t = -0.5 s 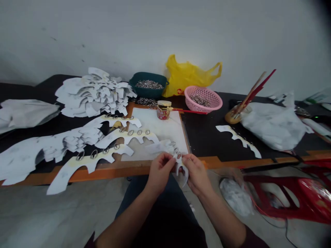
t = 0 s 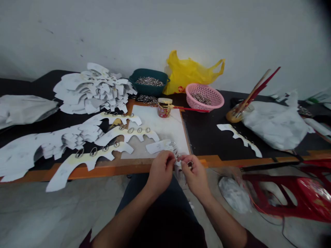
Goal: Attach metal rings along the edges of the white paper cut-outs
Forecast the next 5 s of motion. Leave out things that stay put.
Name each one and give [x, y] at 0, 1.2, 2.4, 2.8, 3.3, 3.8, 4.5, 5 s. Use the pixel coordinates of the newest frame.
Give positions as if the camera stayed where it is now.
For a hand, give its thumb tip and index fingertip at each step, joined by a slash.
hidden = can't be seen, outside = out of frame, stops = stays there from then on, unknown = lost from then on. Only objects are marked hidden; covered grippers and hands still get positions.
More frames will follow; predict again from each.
white paper cut-out with metal rings: [174, 152] [174, 155] [171, 148] [170, 148] [165, 145] [163, 146] stops
left hand: [174, 159]/[175, 162] [174, 157]/[171, 145] [171, 146]/[174, 138] [172, 147]/[173, 138] [174, 151]/[179, 148] [175, 150]/[178, 150] stops
right hand: [182, 161]/[183, 165] [185, 163]/[187, 166] [182, 150]/[177, 151] [184, 151]/[176, 150] [180, 151]/[176, 151] [180, 149]/[178, 150] stops

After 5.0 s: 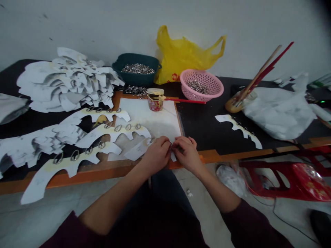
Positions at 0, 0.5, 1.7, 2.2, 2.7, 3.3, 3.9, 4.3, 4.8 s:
left hand: [170, 150]/[172, 149] [169, 148]/[171, 148] [166, 151]/[172, 150] [165, 151]/[171, 151] [170, 148]/[171, 149] [170, 150]/[170, 149] [170, 152]/[170, 153] [167, 162]/[168, 153] [158, 167]/[155, 162]
right hand: [175, 148]/[173, 149] [176, 148]/[173, 149] [177, 146]/[174, 151] [176, 147]/[174, 151] [180, 148]/[174, 152] [182, 150]/[174, 150] [182, 154]/[173, 153] [175, 150]/[175, 150] [169, 150]/[168, 141]

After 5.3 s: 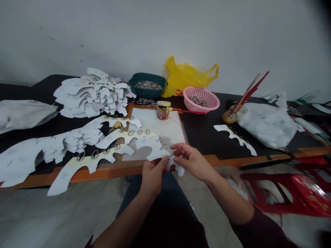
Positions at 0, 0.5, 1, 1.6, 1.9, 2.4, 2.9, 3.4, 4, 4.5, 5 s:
white paper cut-out with metal rings: [159, 149] [156, 152] [159, 156] [160, 155] [163, 156] [163, 160] [162, 161] [161, 160] [161, 156] stops
left hand: [168, 155]/[165, 145] [165, 156]/[165, 151] [167, 165]/[167, 156] [169, 161]/[166, 152] [172, 166]/[170, 156] [176, 173]/[171, 161] [175, 169]/[174, 165] [173, 167]/[172, 166] [175, 168]/[170, 159] [174, 164]/[170, 157] [177, 161]/[169, 153]
right hand: [175, 159]/[172, 149] [172, 163]/[168, 151] [172, 166]/[170, 156] [173, 156]/[170, 158] [176, 161]/[177, 163] [175, 166]/[177, 169] [175, 168]/[175, 171] [174, 168]/[174, 170] [175, 164]/[173, 161] [177, 165]/[174, 154] [181, 160]/[176, 159]

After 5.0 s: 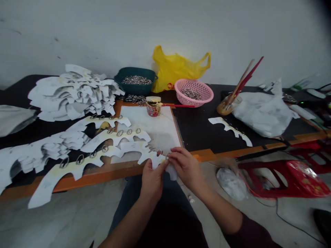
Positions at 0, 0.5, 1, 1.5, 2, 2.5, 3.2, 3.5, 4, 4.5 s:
white paper cut-out with metal rings: [152, 156] [162, 149] [168, 155] [168, 156] [166, 166] [164, 170] [163, 172] [163, 175] [162, 177] [162, 178]
left hand: [168, 159]/[160, 151] [165, 157]/[165, 147] [179, 148]/[175, 148] [180, 145]/[175, 146] [171, 151]/[170, 152] [170, 155]/[167, 156] [169, 156]/[165, 158] [167, 159]/[165, 160] [166, 160]/[164, 163] [166, 161]/[162, 165]
right hand: [172, 159]/[167, 157] [179, 149]/[176, 152] [180, 148]/[176, 147] [180, 150]/[176, 151] [174, 153]/[173, 142] [172, 158]/[173, 145] [174, 159]/[177, 154] [171, 160]/[172, 150] [171, 161]/[170, 162] [172, 160]/[170, 161]

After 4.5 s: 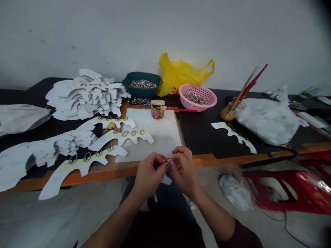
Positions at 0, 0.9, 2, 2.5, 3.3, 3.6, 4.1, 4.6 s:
white paper cut-out with metal rings: [164, 179] [161, 159] [166, 156] [164, 157] [164, 151] [164, 154] [165, 156] [165, 157]
left hand: [168, 163]/[164, 166] [176, 150]/[175, 148] [170, 164]/[170, 167] [172, 165]/[170, 167] [176, 173]/[172, 166] [173, 170]/[175, 173] [173, 170]/[170, 174] [170, 170]/[173, 172]
right hand: [174, 162]/[172, 163] [178, 147]/[177, 149] [179, 161]/[178, 164] [176, 166]/[175, 167] [178, 169]/[179, 171] [180, 169]/[180, 171] stops

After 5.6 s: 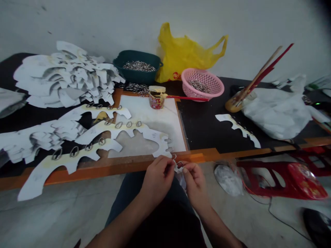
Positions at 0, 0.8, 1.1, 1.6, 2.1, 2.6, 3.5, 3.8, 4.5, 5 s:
white paper cut-out with metal rings: [165, 150] [166, 146] [171, 148] [152, 141] [148, 140] [150, 141] stops
left hand: [172, 166]/[175, 167] [173, 164]/[176, 163] [176, 163]/[189, 155] [175, 144]/[182, 135] [166, 140]/[168, 127] [166, 142]/[174, 131] [170, 143]/[173, 144] [167, 145]/[173, 145] [168, 147]/[173, 147] [167, 148]/[173, 146]
right hand: [185, 168]/[184, 170] [186, 168]/[185, 171] [187, 166]/[186, 169] [182, 144]/[181, 146] [178, 143]/[173, 143] [175, 145]/[172, 144] [175, 146]/[173, 145] [177, 143]/[173, 145] stops

